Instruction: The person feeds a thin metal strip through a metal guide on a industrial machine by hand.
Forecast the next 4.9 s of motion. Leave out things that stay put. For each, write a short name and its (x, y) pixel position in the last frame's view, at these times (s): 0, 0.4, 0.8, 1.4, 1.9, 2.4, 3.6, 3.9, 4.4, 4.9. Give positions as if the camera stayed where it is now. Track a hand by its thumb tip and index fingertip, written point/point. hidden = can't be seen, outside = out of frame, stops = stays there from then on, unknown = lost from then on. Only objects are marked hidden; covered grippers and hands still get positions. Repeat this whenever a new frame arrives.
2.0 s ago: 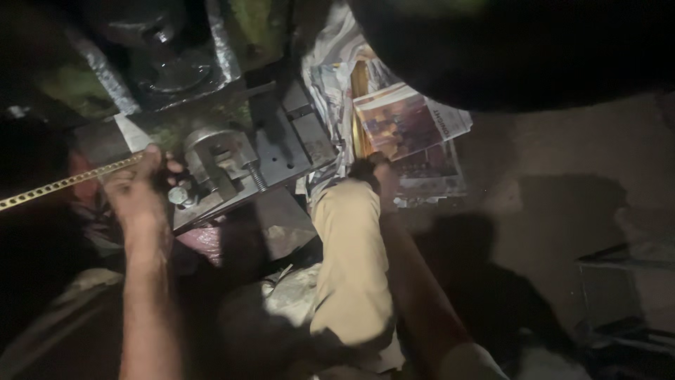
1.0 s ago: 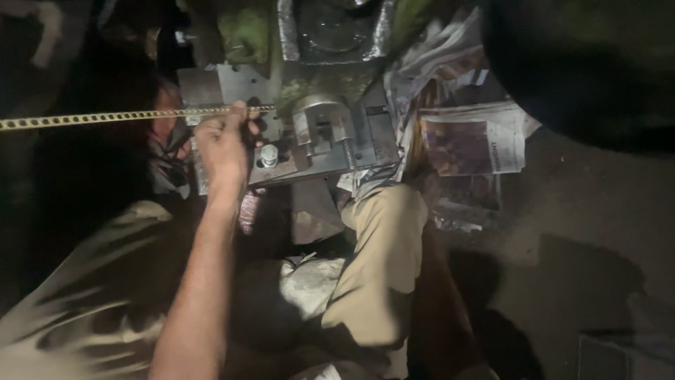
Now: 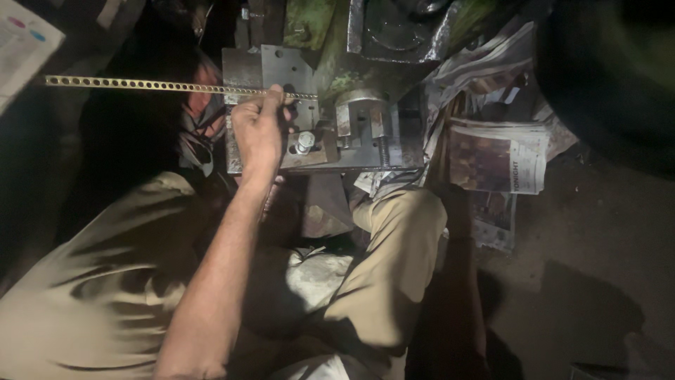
perforated brass strip: (181, 87) (180, 87) (178, 89) (183, 91) (181, 92) (203, 103) hidden hidden hidden hidden
thin flat brass strip: hidden hidden (521, 189) (491, 165) (480, 165) (479, 165) (408, 189) (471, 227) (498, 174) (496, 172)
left hand: (275, 88)/(290, 106) (271, 86)/(285, 104) (267, 90)/(277, 106) (261, 87)/(271, 112) (261, 90)/(272, 115) (225, 96)/(241, 108) (278, 252)/(262, 210) (334, 237)/(332, 231) (307, 101)/(309, 115) (318, 93)/(319, 104)
right hand: (435, 193)/(435, 188) (455, 221)/(445, 218) (495, 211)/(492, 198) (469, 171)/(463, 160) (465, 172)/(463, 159) (470, 177)/(466, 163) (351, 209)/(349, 198) (431, 222)/(418, 214) (481, 154)/(461, 147) (476, 150)/(458, 146)

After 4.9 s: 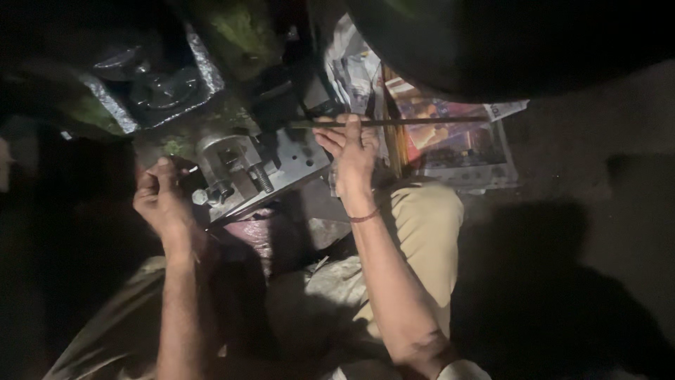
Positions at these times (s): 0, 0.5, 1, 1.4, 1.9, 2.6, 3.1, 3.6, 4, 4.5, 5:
thin flat brass strip: (390, 122) (321, 76) (329, 76) (334, 84) (323, 86) (335, 75) (333, 73) (315, 81) (313, 83) stops
left hand: (162, 158)/(173, 166) (167, 167)/(173, 169) (156, 165)/(170, 172) (146, 164)/(163, 169) (139, 167)/(154, 167) (127, 169)/(146, 170) (124, 171)/(141, 170) (123, 172)/(142, 173) (125, 173)/(143, 173) (129, 174)/(147, 177) (129, 177)/(146, 178)
right hand: (355, 115)/(341, 119) (311, 73)/(303, 89) (314, 78)/(305, 91) (313, 86)/(304, 98) (307, 88)/(299, 97) (315, 93)/(304, 92) (319, 88)/(309, 78) (292, 87)/(289, 95) (300, 85)/(290, 93) (294, 98)/(280, 95) (290, 90)/(283, 89)

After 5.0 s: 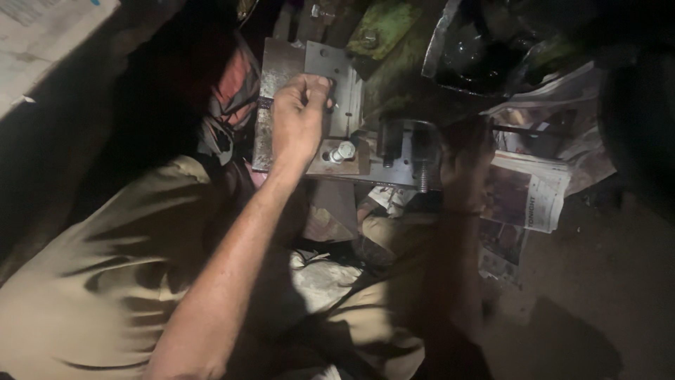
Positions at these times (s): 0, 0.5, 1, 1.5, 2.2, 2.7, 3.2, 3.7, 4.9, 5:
thin flat brass strip: (498, 128) (498, 129) (502, 128) (508, 124) (512, 124) (504, 126) (512, 115) (512, 119) stops
left hand: (324, 80)/(330, 91) (324, 81)/(329, 92) (325, 81)/(331, 93) (325, 80)/(331, 93) (323, 82)/(329, 89) (326, 84)/(329, 92) (350, 88)/(349, 103) (360, 85)/(350, 99) (356, 90)/(349, 101) (357, 90)/(350, 101)
right hand: (480, 118)/(469, 111) (473, 123)/(457, 113) (453, 126)/(476, 116) (459, 128)/(471, 116) (458, 127)/(477, 119) (465, 124)/(468, 109) (479, 114)/(470, 112) (480, 120)/(467, 115) (504, 115)/(480, 114) (504, 115)/(480, 114)

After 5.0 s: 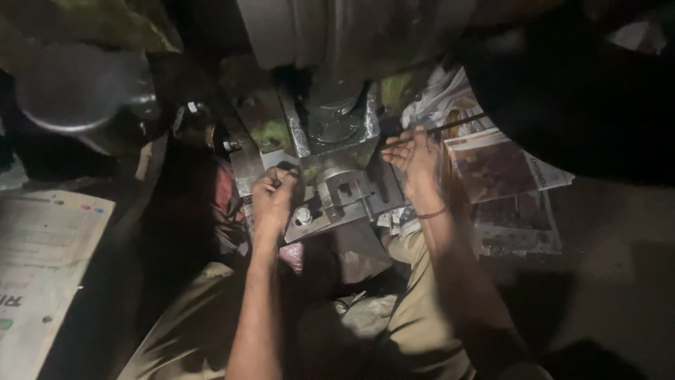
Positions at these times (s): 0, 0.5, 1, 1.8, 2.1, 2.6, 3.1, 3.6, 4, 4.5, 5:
thin flat brass strip: (427, 131) (415, 137) (418, 136) (406, 136) (407, 137) (410, 138) (398, 140) (396, 140) (394, 140) (391, 138) (386, 142)
left hand: (294, 175)/(292, 185) (288, 176)/(285, 184) (287, 174)/(286, 183) (287, 171)/(292, 183) (288, 172)/(288, 181) (285, 171)/(282, 181) (285, 171)/(295, 181) (281, 171)/(290, 182) (279, 173)/(288, 180) (278, 170)/(289, 179) (284, 171)/(296, 180)
right hand: (422, 129)/(404, 137) (431, 128)/(410, 134) (430, 128)/(412, 136) (422, 125)/(408, 137) (435, 125)/(409, 136) (429, 125)/(413, 137) (424, 125)/(410, 138) (422, 126)/(408, 137) (425, 124)/(410, 136) (423, 125)/(410, 136) (420, 126)/(408, 137)

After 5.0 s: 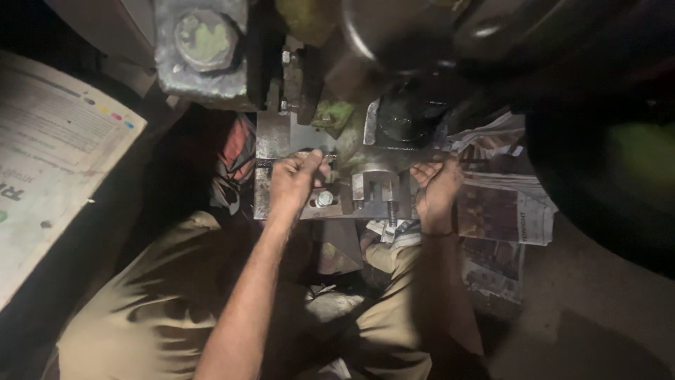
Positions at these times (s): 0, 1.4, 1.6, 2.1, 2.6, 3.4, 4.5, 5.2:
thin flat brass strip: (422, 158) (418, 158) (417, 158) (413, 157) (409, 156) (405, 157) (400, 156) (395, 156)

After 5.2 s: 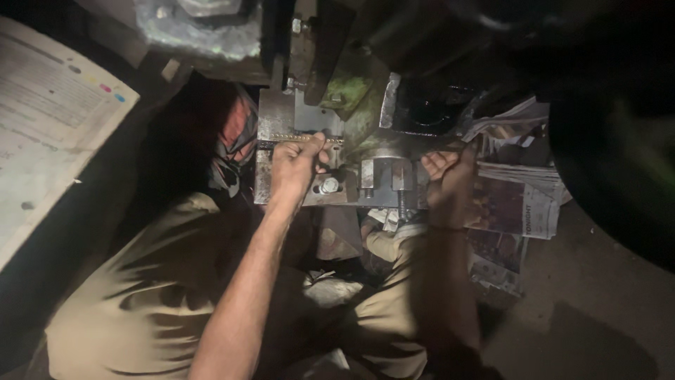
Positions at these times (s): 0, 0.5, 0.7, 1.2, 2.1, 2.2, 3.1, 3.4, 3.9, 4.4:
thin flat brass strip: (401, 144) (396, 144) (395, 145) (393, 144) (389, 146) (391, 143) (385, 145) (382, 143) (377, 145) (373, 144)
right hand: (469, 145)/(451, 145) (468, 139)/(452, 149) (465, 141)/(450, 149) (464, 140)/(452, 150) (463, 145)/(452, 151) (463, 143)/(453, 152) (463, 146)/(448, 155) (462, 141)/(448, 150) (452, 146)/(443, 161) (453, 145)/(441, 160)

